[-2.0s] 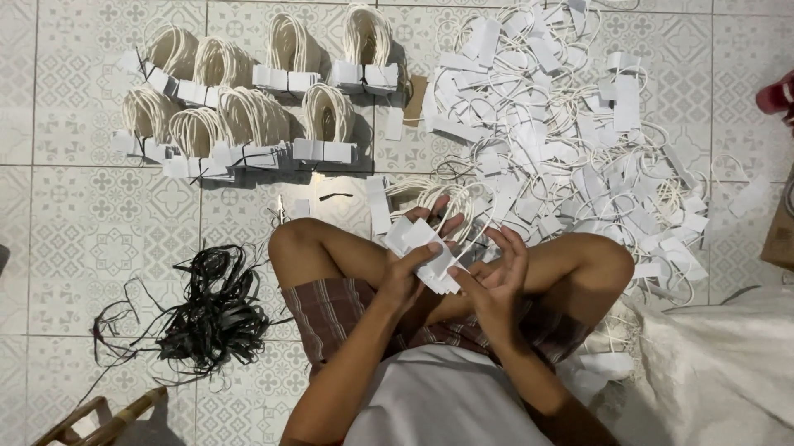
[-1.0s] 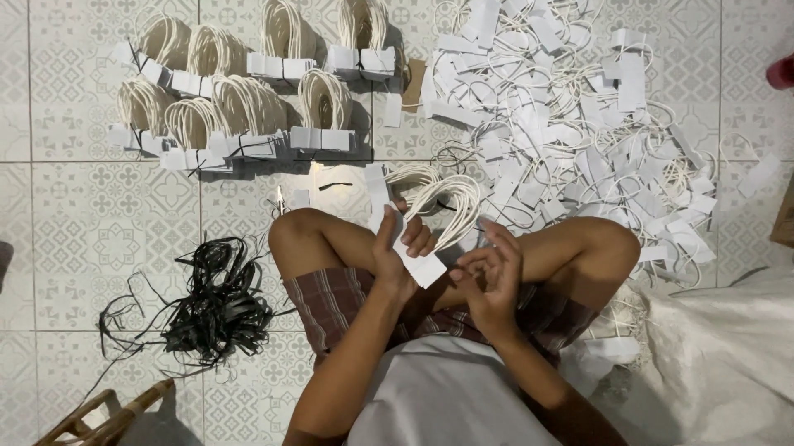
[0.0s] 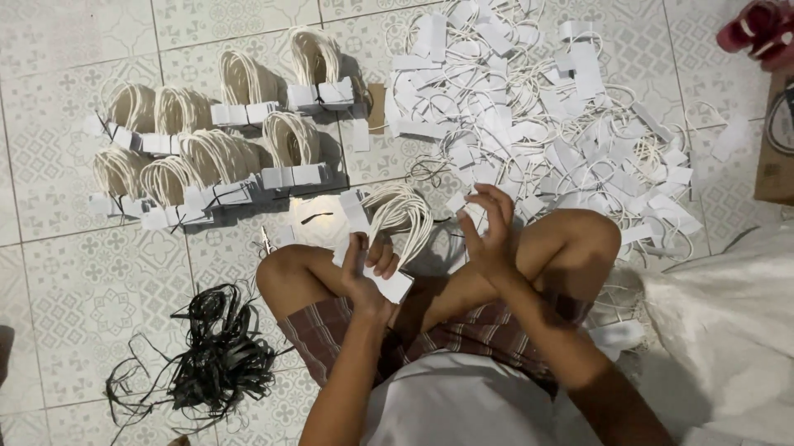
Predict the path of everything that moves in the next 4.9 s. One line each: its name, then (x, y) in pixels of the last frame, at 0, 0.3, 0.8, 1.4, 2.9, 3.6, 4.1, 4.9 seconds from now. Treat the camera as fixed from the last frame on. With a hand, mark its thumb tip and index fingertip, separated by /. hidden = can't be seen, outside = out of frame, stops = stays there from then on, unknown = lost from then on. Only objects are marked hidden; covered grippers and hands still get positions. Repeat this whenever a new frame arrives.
bunch of white paper bag handles: (390, 248) (398, 248) (392, 241) (414, 232) (407, 243) (399, 265) (394, 272) (404, 267)
white paper bag handle: hidden hidden (456, 148) (517, 155) (433, 228) hidden hidden hidden
left hand: (346, 234)/(358, 248) (355, 232)/(364, 245) (359, 231)/(364, 233) (413, 214)/(408, 216) (408, 243)/(400, 207) (388, 267)/(387, 245) (391, 286)/(375, 258) (342, 272)/(366, 232)
right hand: (460, 207)/(464, 197) (468, 172)/(465, 166) (467, 155)/(458, 151) (524, 136)/(516, 145) (479, 196)/(462, 192) (451, 225)/(469, 182) (423, 251)/(428, 208) (490, 240)/(443, 202)

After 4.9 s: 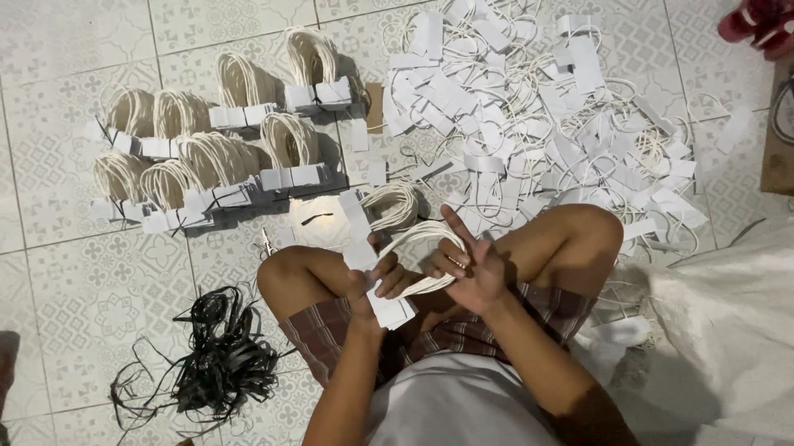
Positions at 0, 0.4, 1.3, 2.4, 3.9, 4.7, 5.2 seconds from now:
bunch of white paper bag handles: (404, 268) (401, 261) (417, 253) (452, 250) (414, 255) (413, 264) (414, 277)
white paper bag handle: hidden hidden hidden (535, 169) (423, 232) hidden hidden
left hand: (343, 275)/(366, 234) (337, 266)/(370, 221) (362, 230)/(380, 232) (419, 222)/(424, 231) (390, 258)/(405, 234) (429, 266)/(422, 218) (430, 273)/(419, 220)
right hand: (490, 240)/(442, 202) (469, 247)/(455, 211) (463, 224)/(445, 205) (528, 176)/(523, 174) (426, 227)/(438, 202) (410, 323)/(408, 239) (406, 321)/(398, 263)

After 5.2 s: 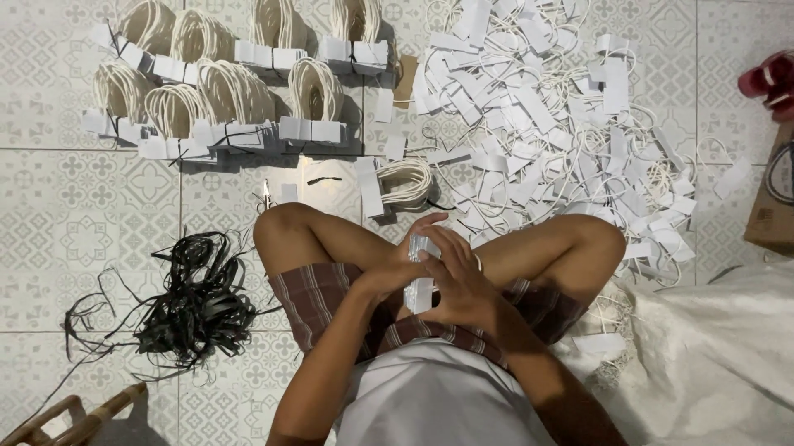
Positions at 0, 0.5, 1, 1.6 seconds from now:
bunch of white paper bag handles: (423, 268) (416, 255) stops
left hand: (439, 266)/(436, 212) (419, 235)/(425, 242) (404, 220)/(393, 244) (412, 227)/(412, 217)
right hand: (405, 310)/(417, 250) (418, 318)/(425, 234) (503, 194)/(512, 193) (506, 199)/(505, 189)

